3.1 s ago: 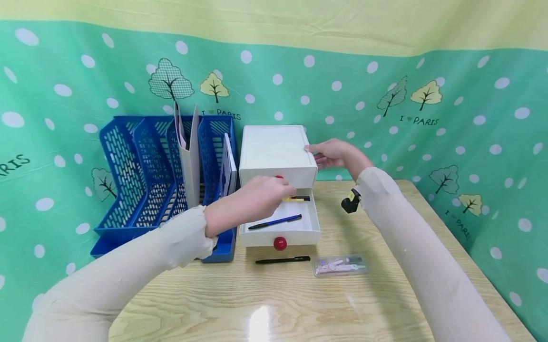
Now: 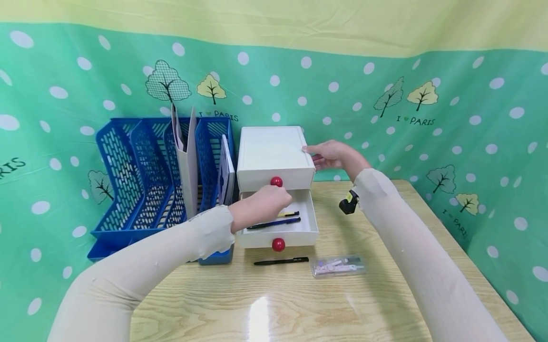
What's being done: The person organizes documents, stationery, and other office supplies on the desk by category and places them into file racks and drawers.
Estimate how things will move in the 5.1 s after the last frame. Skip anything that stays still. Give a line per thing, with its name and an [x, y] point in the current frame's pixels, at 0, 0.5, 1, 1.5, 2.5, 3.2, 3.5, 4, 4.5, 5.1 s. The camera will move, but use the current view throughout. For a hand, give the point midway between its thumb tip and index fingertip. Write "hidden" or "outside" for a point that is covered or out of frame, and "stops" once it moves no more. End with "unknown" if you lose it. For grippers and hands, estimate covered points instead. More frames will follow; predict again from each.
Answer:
black pen: [282, 261] [282, 261] [282, 261] [282, 261] [281, 260] [284, 266] [286, 269] [286, 271] [284, 275] [284, 277]
left hand: [281, 209] [280, 209] [286, 209] [301, 231] [287, 274] [284, 273] [286, 274] [286, 275] [285, 278] [285, 280]

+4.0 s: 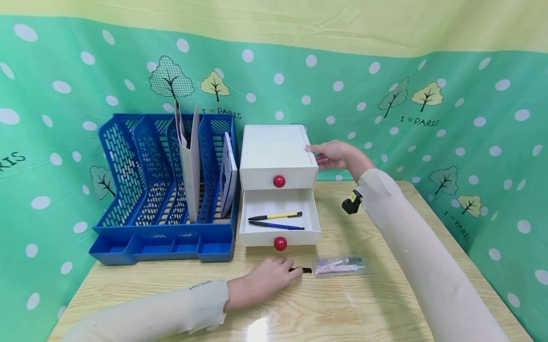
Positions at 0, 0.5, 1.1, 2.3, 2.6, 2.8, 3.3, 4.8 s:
black pen: [288, 270] [285, 274] [286, 276] [302, 271] [302, 257] [302, 241] [290, 207] [289, 208]
left hand: [288, 274] [287, 277] [287, 279] [297, 273] [297, 259] [295, 243] [288, 210] [289, 209]

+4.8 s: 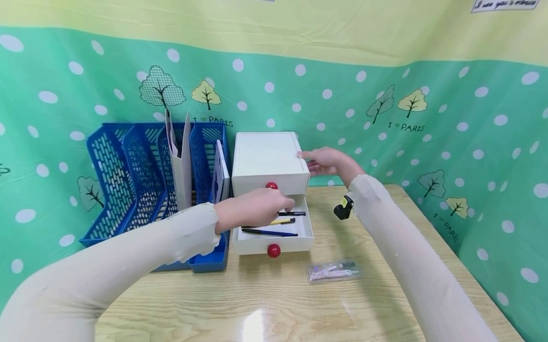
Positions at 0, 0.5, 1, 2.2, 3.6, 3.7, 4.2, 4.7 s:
black pen: [282, 214] [283, 217] [279, 219] [278, 223] [272, 226] stops
left hand: [282, 215] [277, 217] [275, 221] [279, 224] [285, 230] [285, 235] [283, 253] [279, 257]

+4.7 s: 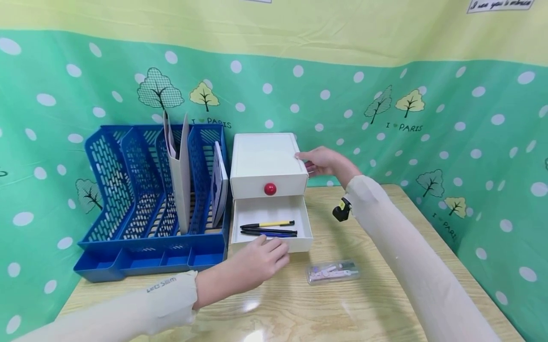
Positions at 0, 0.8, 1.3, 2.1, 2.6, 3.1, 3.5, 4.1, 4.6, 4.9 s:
white drawer with red knob: [271, 235] [272, 234] [271, 234] [271, 227] [269, 221] [269, 215] [270, 213] [269, 211] stops
left hand: [278, 258] [279, 258] [277, 255] [275, 249] [274, 239] [272, 230] [272, 225] [271, 221] stops

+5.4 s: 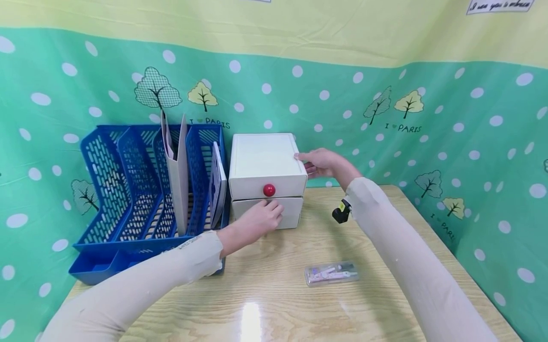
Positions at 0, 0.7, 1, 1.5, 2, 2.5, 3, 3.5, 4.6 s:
left hand: [271, 217] [271, 214] [271, 214] [270, 216] [275, 234] [271, 237] [269, 233] stops

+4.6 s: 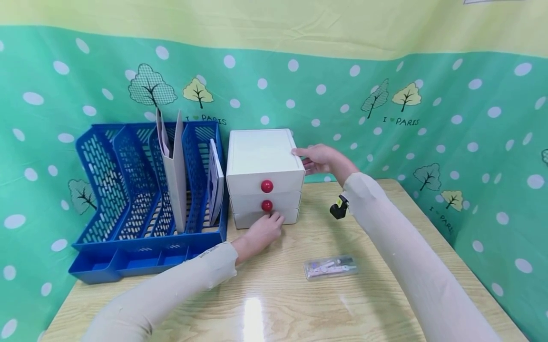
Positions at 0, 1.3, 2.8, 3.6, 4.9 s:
left hand: [269, 227] [268, 229] [268, 230] [268, 231] [271, 243]

